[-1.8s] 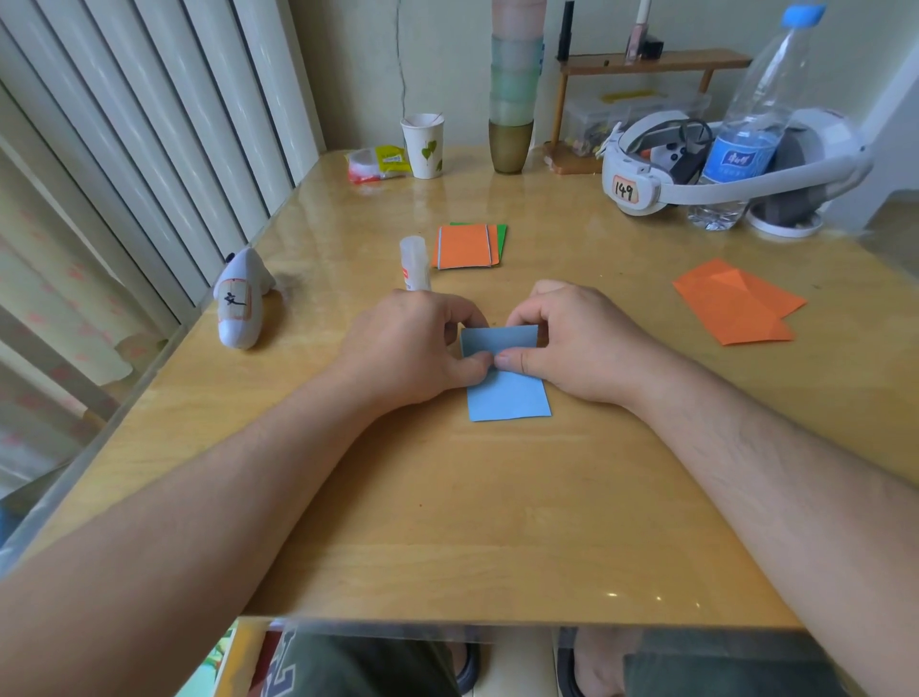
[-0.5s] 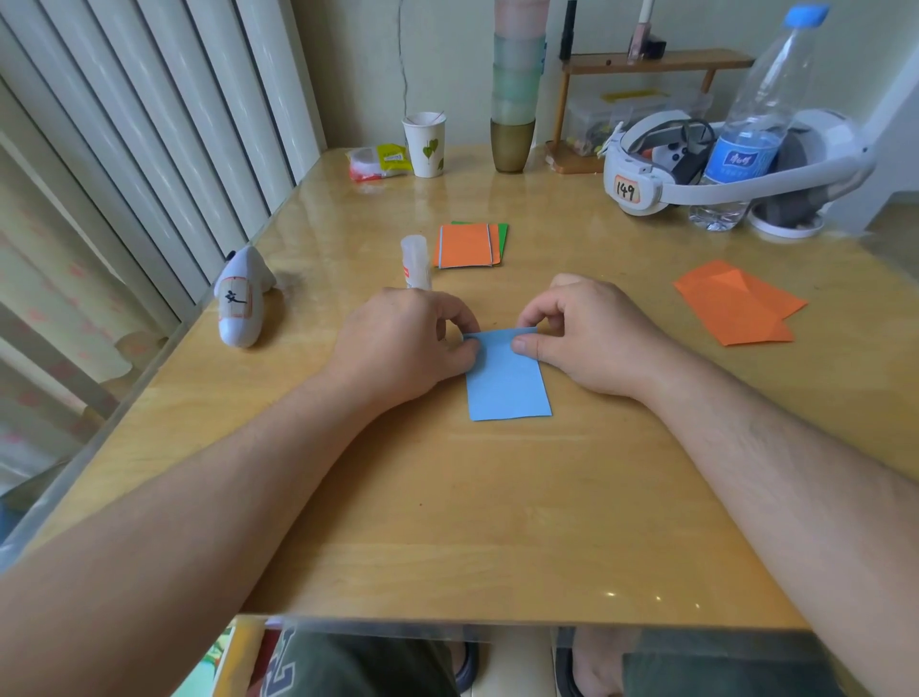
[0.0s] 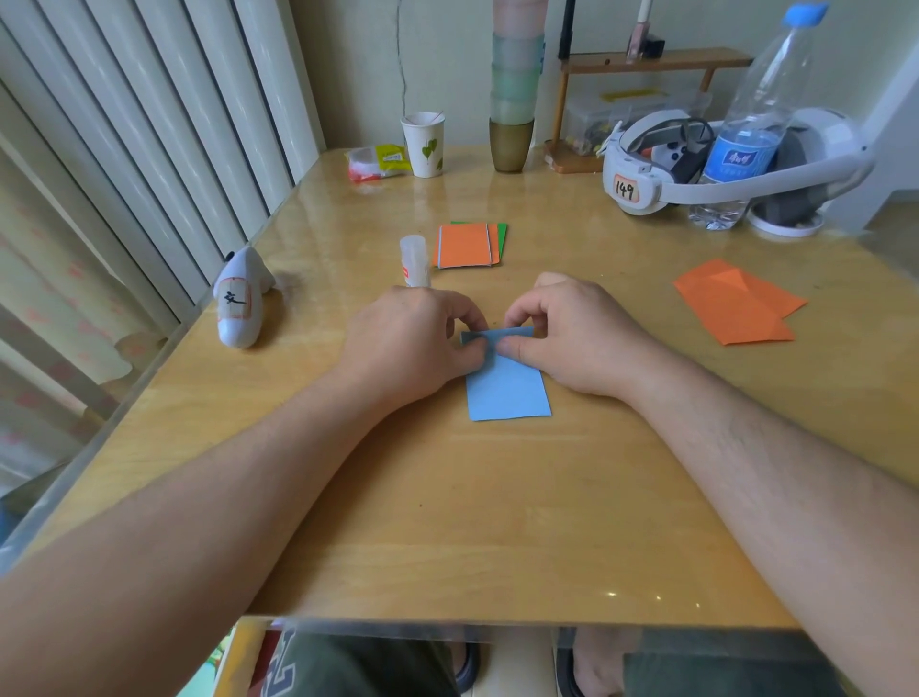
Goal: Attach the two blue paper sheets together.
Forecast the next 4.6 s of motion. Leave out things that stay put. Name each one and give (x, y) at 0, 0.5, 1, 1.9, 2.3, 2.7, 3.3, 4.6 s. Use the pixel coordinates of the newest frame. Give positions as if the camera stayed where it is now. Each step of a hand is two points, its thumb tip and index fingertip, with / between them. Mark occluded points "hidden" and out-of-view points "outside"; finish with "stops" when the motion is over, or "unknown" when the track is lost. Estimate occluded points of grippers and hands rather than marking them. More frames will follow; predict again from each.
left hand: (481, 338)/(479, 330) (486, 332)/(479, 322) (486, 327)/(478, 321) (482, 319)/(475, 318) (470, 318)/(467, 318) (463, 318)/(471, 314) (486, 396)/(490, 367) (510, 411)/(497, 353)
right hand: (488, 339)/(505, 339) (484, 334)/(498, 334) (491, 328)/(500, 333) (494, 317)/(509, 325) (510, 319)/(526, 326) (524, 319)/(528, 323) (525, 390)/(529, 356) (508, 398)/(535, 368)

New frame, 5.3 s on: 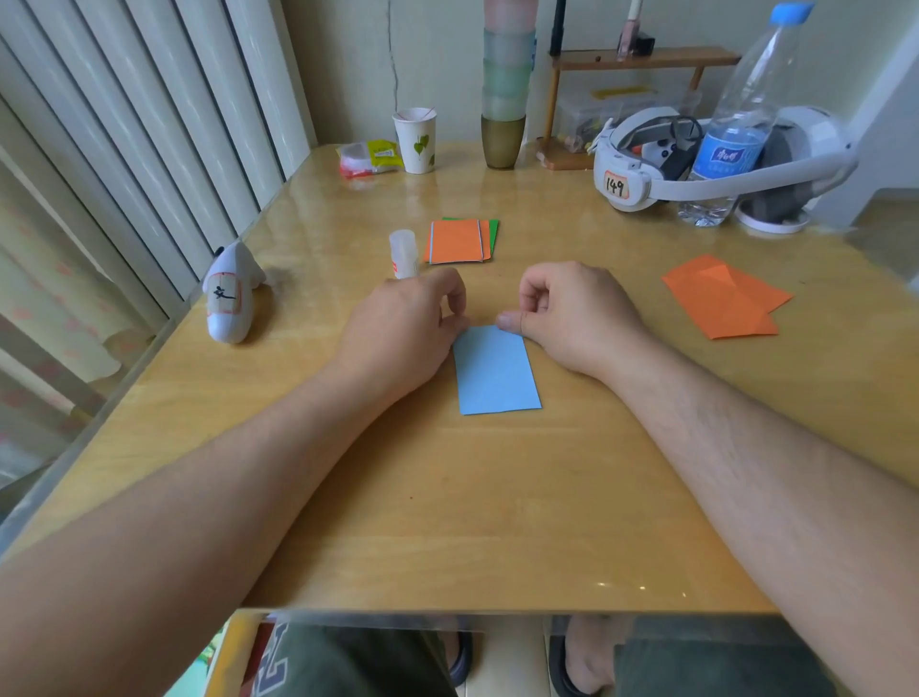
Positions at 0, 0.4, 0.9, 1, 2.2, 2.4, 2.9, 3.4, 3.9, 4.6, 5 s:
blue paper sheets stuck together: (495, 371) (497, 369) (511, 376) (513, 377) (519, 390) (514, 370) (459, 297) (507, 285) (485, 295) (510, 333) (510, 343)
left hand: (462, 316)/(454, 308) (484, 381)/(459, 359) (491, 407)/(502, 378) (489, 396)/(499, 373) (534, 410)/(528, 402) (504, 394)/(534, 368) (497, 282)/(492, 283) (500, 290)/(485, 270) (469, 281)/(461, 238) (489, 277)/(486, 292) (485, 284)/(492, 298)
right hand: (497, 315)/(535, 316) (499, 373)/(525, 350) (510, 332)/(530, 337) (511, 324)/(527, 333) (524, 280)/(533, 332) (527, 279)/(528, 326) (521, 237)/(500, 305) (516, 278)/(523, 267) (504, 343)/(532, 321) (520, 275)/(519, 274) (512, 280)/(520, 290)

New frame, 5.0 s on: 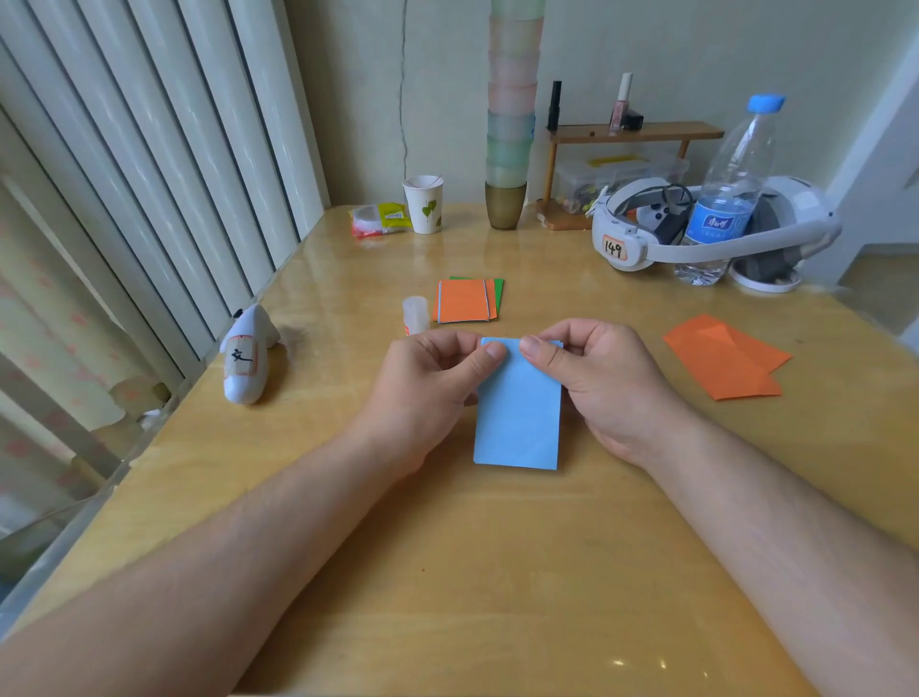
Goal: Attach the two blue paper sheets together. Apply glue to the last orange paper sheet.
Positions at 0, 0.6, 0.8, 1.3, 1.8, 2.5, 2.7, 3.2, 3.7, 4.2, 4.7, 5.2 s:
blue paper sheets stuck together: (518, 405) (518, 406) (519, 397) (514, 346) (512, 319) (464, 266) (456, 277) (458, 294) stops
white glue stick: (416, 316) (416, 316) (416, 316) (416, 316) (383, 315) (387, 359) (388, 369) (388, 369) (388, 369) (441, 358) (446, 309) (468, 313)
left hand: (493, 348)/(500, 361) (490, 347)/(498, 362) (489, 345)/(494, 361) (520, 376)/(512, 352) (505, 375)/(482, 360) (449, 289)/(430, 269) (437, 285)/(426, 268) (438, 292)/(442, 293) (372, 340)/(372, 360) (428, 365)/(445, 376) (456, 344)/(462, 311) (478, 338)/(464, 324)
right hand: (520, 345)/(527, 354) (521, 346)/(534, 360) (524, 345)/(520, 346) (525, 328)/(523, 337) (534, 345)/(542, 332) (485, 280)/(483, 274) (473, 285)/(471, 283) (476, 301)/(470, 305) (474, 318)/(465, 307) (516, 361)/(506, 357) (500, 334)/(495, 335) (495, 357)/(495, 347)

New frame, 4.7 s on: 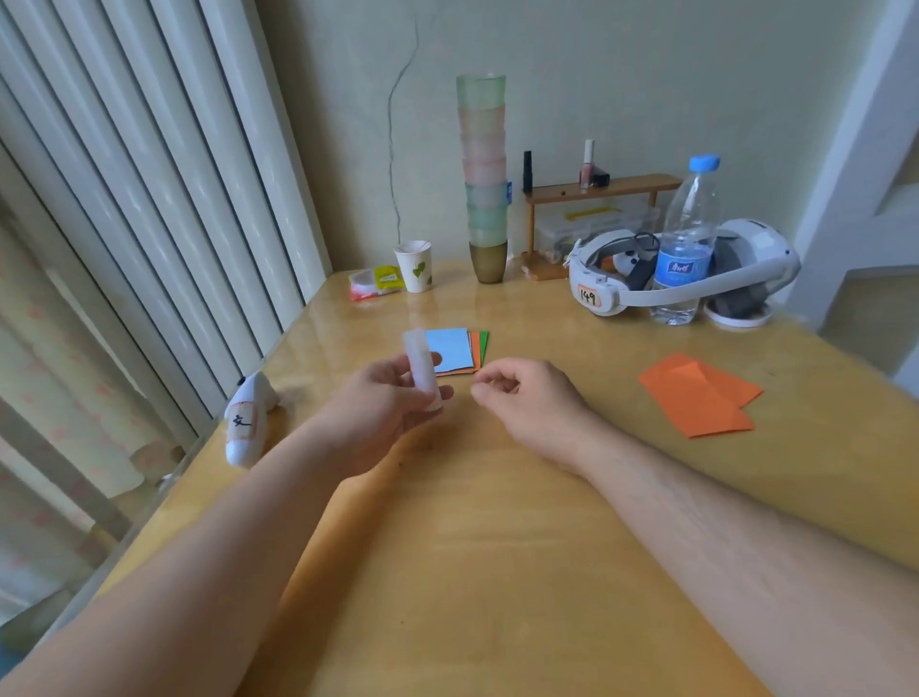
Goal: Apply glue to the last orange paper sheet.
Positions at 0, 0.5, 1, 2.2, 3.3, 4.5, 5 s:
white glue stick: (422, 368) (445, 369) (459, 371) (459, 371) (459, 371) (475, 343) (579, 326)
creased orange paper sheet: (695, 401) (695, 401) (686, 405) (708, 435) (680, 452) (571, 421) (571, 421)
orange paper sheet: (734, 387) (734, 387) hidden (643, 396) (551, 432) (517, 480) (521, 483)
left hand: (436, 399)/(442, 368) (460, 391)/(447, 379) (571, 401)/(579, 367) (652, 406)/(623, 369) (517, 411)/(534, 395) (486, 469)/(506, 448) (507, 468)/(508, 445)
right hand: (477, 386)/(473, 388) (476, 408)/(476, 398) (647, 384)/(697, 359) (651, 424)/(673, 396) (610, 434)/(613, 402) (471, 344)/(468, 353) (593, 306)/(582, 315)

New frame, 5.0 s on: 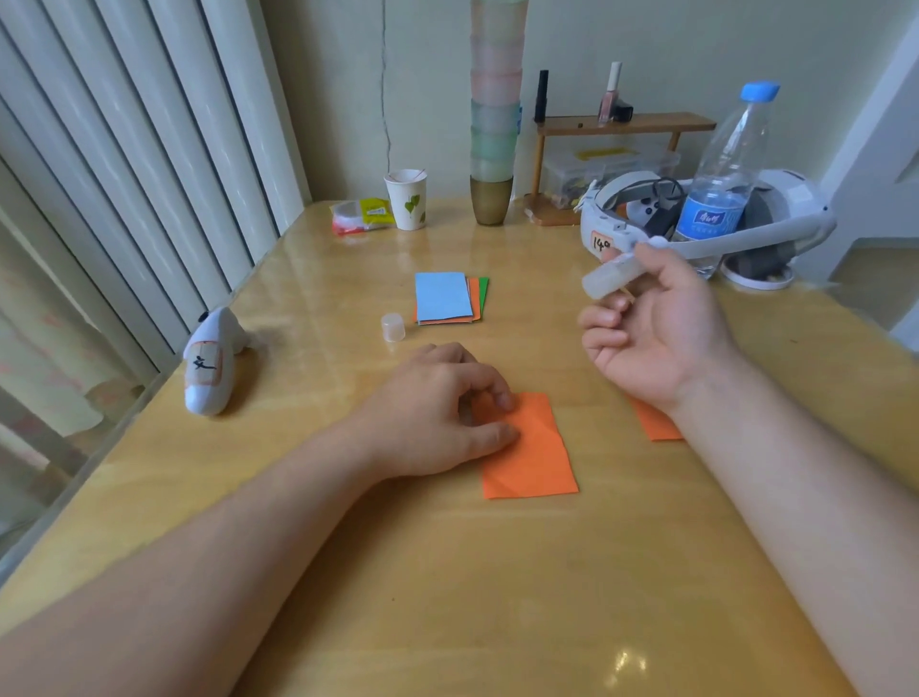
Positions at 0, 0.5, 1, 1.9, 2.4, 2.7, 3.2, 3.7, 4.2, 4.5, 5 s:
white glue stick: (620, 270) (565, 306) (504, 347) (505, 338) (480, 358) (515, 358) (544, 355) (486, 358) (474, 367) (512, 367) (529, 366)
left hand: (512, 430)/(514, 404) (484, 410)/(473, 376) (491, 426)/(451, 378) (494, 434)/(451, 361) stops
right hand: (622, 252)/(608, 262) (535, 301)/(548, 312) (480, 352)/(495, 358) (483, 329)/(500, 348) (469, 371)/(490, 375) (503, 370)/(518, 381) (535, 358)/(547, 376) (470, 350)/(483, 367) (458, 368)/(481, 373) (499, 366)/(511, 374) (520, 361)/(527, 380)

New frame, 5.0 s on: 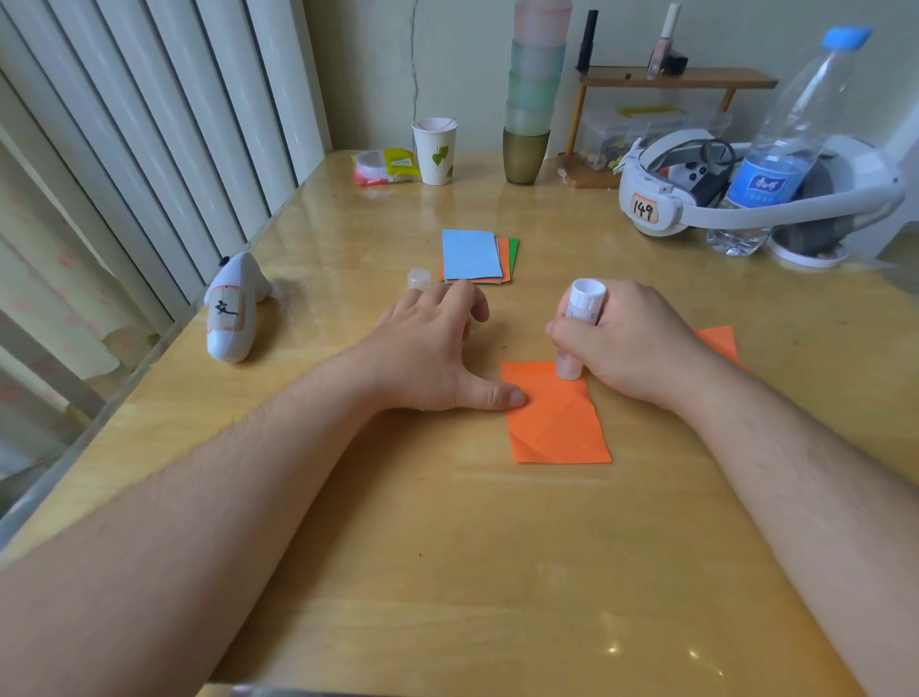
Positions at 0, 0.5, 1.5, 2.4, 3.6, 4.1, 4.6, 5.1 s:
white glue stick: (579, 326) (591, 300) (581, 331) (542, 327) (534, 328) (550, 338) (592, 336) (538, 335)
right hand: (556, 325)/(562, 345) (558, 291)/(573, 313) (549, 340)/(564, 346) (510, 325)/(533, 337) (503, 322)/(526, 337) (522, 345)/(538, 352) (561, 341)/(583, 352) (503, 328)/(532, 344)

